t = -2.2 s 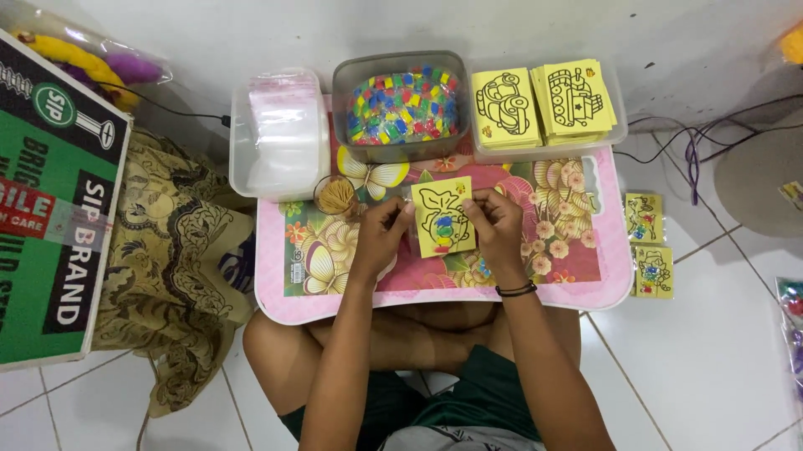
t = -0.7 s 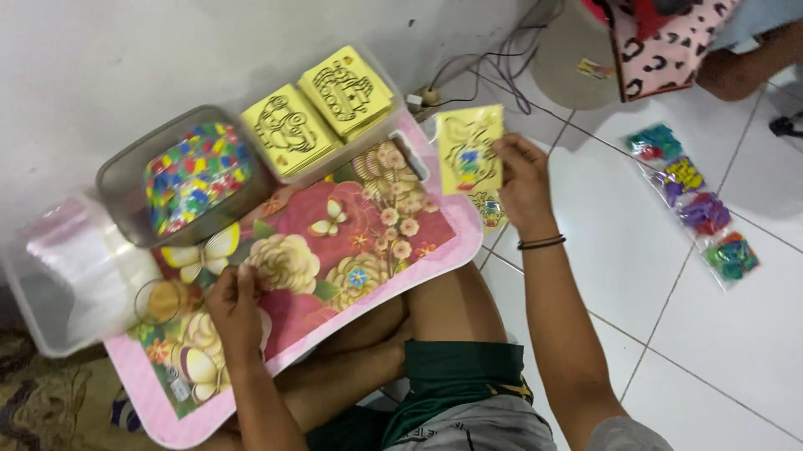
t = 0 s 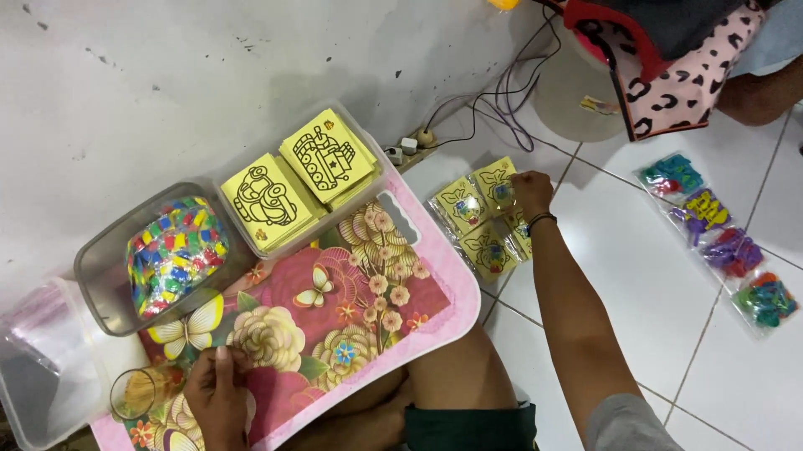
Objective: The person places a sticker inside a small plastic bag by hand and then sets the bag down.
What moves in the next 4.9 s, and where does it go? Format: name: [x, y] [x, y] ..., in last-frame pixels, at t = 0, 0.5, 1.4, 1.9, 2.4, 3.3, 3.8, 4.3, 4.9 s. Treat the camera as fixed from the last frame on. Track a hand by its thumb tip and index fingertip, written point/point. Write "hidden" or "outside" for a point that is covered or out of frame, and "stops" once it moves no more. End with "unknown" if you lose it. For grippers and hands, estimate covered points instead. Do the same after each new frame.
small clear plastic bag: hidden hidden hidden hidden hidden hidden [29, 350] [85, 326] [243, 344]
left hand: [221, 353]/[239, 359] [216, 354]/[236, 361] [226, 348]/[242, 352] [224, 347]/[242, 352] [232, 344]/[247, 355] [227, 358]/[233, 379] [216, 363]/[224, 376] [194, 366]/[223, 345] [215, 351]/[236, 350]
right hand: [514, 179]/[512, 185] [489, 186]/[497, 171] [462, 204]/[468, 174] [454, 205]/[466, 174] [397, 189]/[405, 150] [113, 383]/[102, 368] [65, 377]/[65, 374] [114, 320]/[81, 287] [288, 345]/[280, 300]

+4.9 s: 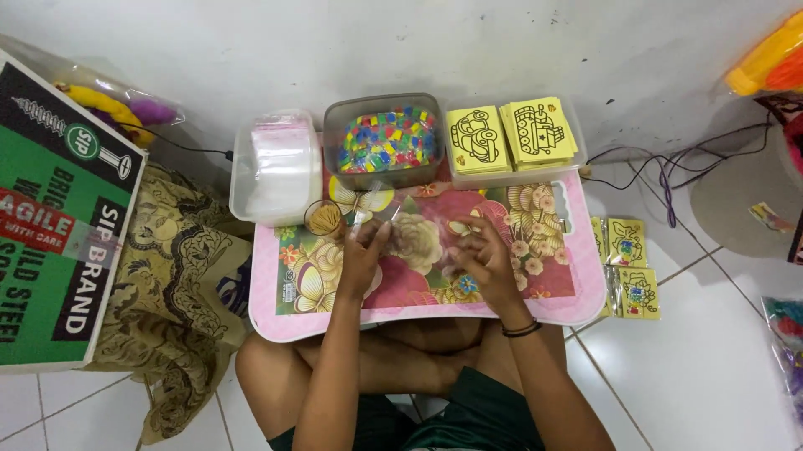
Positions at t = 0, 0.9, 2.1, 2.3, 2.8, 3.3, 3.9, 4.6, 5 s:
small clear plastic bag: [414, 232] [417, 231] [441, 231] [447, 228] [438, 229] [427, 246] [426, 262] [421, 275] [423, 278]
yellow car picture card: [477, 138] [477, 138] [477, 138] [477, 138] [477, 138] [528, 128] [520, 191] [473, 217] [472, 233]
left hand: [391, 225]/[400, 235] [408, 240]/[405, 259] [429, 249]/[423, 258] [426, 244]/[421, 256] [422, 240]/[416, 255] [423, 240]/[417, 254] [429, 255]/[423, 265] [428, 256]/[424, 268] [430, 258]/[437, 257]
right hand: [453, 250]/[458, 217] [430, 244]/[430, 239] [466, 213]/[458, 212] [476, 207]/[475, 197] [483, 159]/[503, 155] [552, 146]/[572, 126] [542, 208]/[539, 208] [499, 217]/[499, 231] [497, 228]/[498, 238]

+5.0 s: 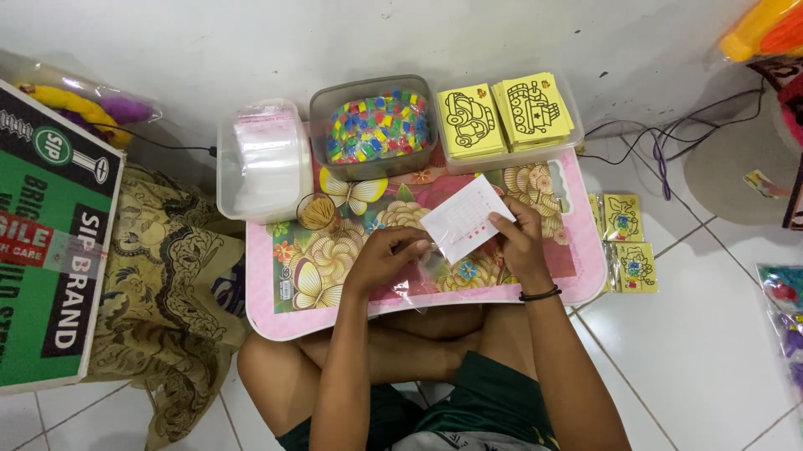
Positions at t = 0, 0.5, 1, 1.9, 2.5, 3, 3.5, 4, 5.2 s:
small clear plastic bag: [420, 267] [432, 263] [424, 239] [433, 227] [440, 222] [439, 223] [428, 219] [427, 218] [432, 227]
yellow car picture card: [468, 218] [453, 229] [480, 220] [455, 220] [438, 221] [424, 225] [411, 222] [410, 221] [414, 230]
left hand: [426, 246]/[433, 245] [426, 252]/[421, 261] [375, 219]/[415, 233] [409, 229]/[418, 232] [415, 235]/[418, 224] [413, 238]/[412, 223] [406, 232]/[404, 218] stops
right hand: [493, 212]/[495, 222] [468, 235]/[465, 208] [504, 217]/[502, 206] [475, 220]/[479, 201] [466, 217]/[473, 199] [461, 221]/[461, 207] [492, 203]/[489, 195] [462, 226]/[487, 175] [465, 240]/[453, 226]

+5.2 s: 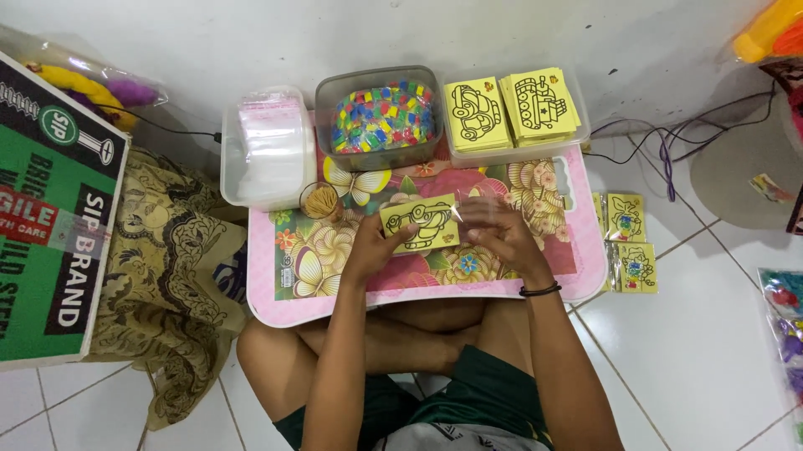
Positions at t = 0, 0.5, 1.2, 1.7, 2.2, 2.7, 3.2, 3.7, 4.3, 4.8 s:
small clear plastic bag: [437, 222] [438, 224] [421, 203] [404, 197] [406, 197] [410, 196] [423, 209] [425, 214] [429, 221] [428, 215]
yellow car picture card: [419, 224] [421, 225] [405, 208] [395, 202] [395, 201] [395, 202] [404, 215] [410, 218] [412, 225] [412, 218]
small packet of colored pieces: hidden hidden hidden hidden hidden [481, 127] [472, 195] [447, 205] [433, 230] [424, 211]
left hand: [411, 229]/[412, 216] [412, 232]/[413, 221] [399, 215]/[395, 207] [388, 207]/[389, 201] [389, 207]/[389, 203] [391, 209]/[388, 207] [396, 219]/[396, 209] [401, 225]/[401, 213] [403, 231]/[404, 218] [403, 225]/[403, 215]
right hand: [470, 235]/[459, 221] [466, 235]/[456, 211] [491, 198]/[487, 187] [415, 120]/[411, 114] [396, 127]/[405, 122] [482, 138]/[482, 119] [478, 199]/[477, 178] [447, 200]/[456, 194] [432, 231]/[423, 197] [434, 211]/[436, 209]

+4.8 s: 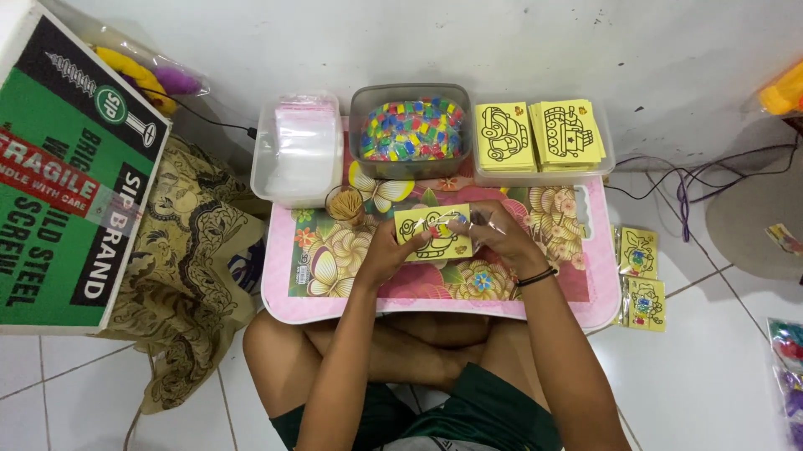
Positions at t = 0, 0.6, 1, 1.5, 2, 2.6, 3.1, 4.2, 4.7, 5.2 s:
small packet of colored pieces: [445, 227] [442, 231] [442, 234] [444, 232] [442, 231] [427, 211] [423, 213] stops
small packet of colored pieces: hidden hidden hidden hidden hidden hidden hidden [502, 219] [509, 215] [467, 228]
left hand: [424, 237]/[425, 228] [423, 237]/[430, 231] [416, 235]/[427, 233] [419, 234]/[429, 235] [420, 234]/[428, 237] [408, 219]/[419, 211] [408, 217]/[420, 218] [406, 215]/[414, 222] [406, 217]/[417, 221] [407, 219]/[421, 222]
right hand: [456, 227]/[457, 226] [443, 233]/[449, 221] [458, 238]/[460, 231] [447, 231]/[452, 225] [447, 232]/[451, 224] [531, 177]/[526, 173] [449, 170]/[436, 156] [506, 214]/[515, 202] [519, 207]/[524, 197] [470, 225]/[479, 219]

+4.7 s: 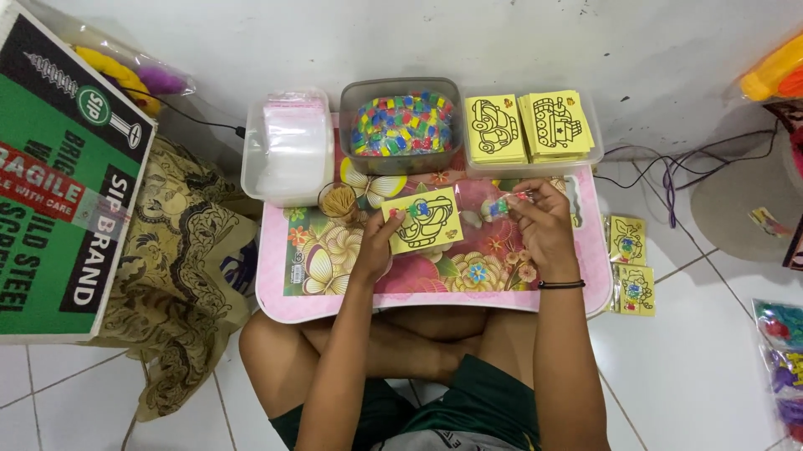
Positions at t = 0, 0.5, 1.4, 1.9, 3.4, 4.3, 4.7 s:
yellow car picture card: [422, 220] [424, 222] [425, 220] [439, 220] [420, 219] stops
small packet of colored pieces: [502, 207] [460, 221] [436, 104] hidden hidden hidden hidden
left hand: [399, 212]/[411, 216] [400, 214]/[415, 217] [406, 216]/[414, 215] [395, 221]/[403, 209] [397, 208]/[401, 220] [401, 211]/[409, 220] [423, 229]/[417, 214]
right hand: [511, 198]/[517, 187] [463, 217]/[473, 212] [447, 129]/[458, 92] [351, 224]/[348, 214] [483, 206]/[480, 203] [458, 224]/[455, 216] [456, 218]/[458, 211]

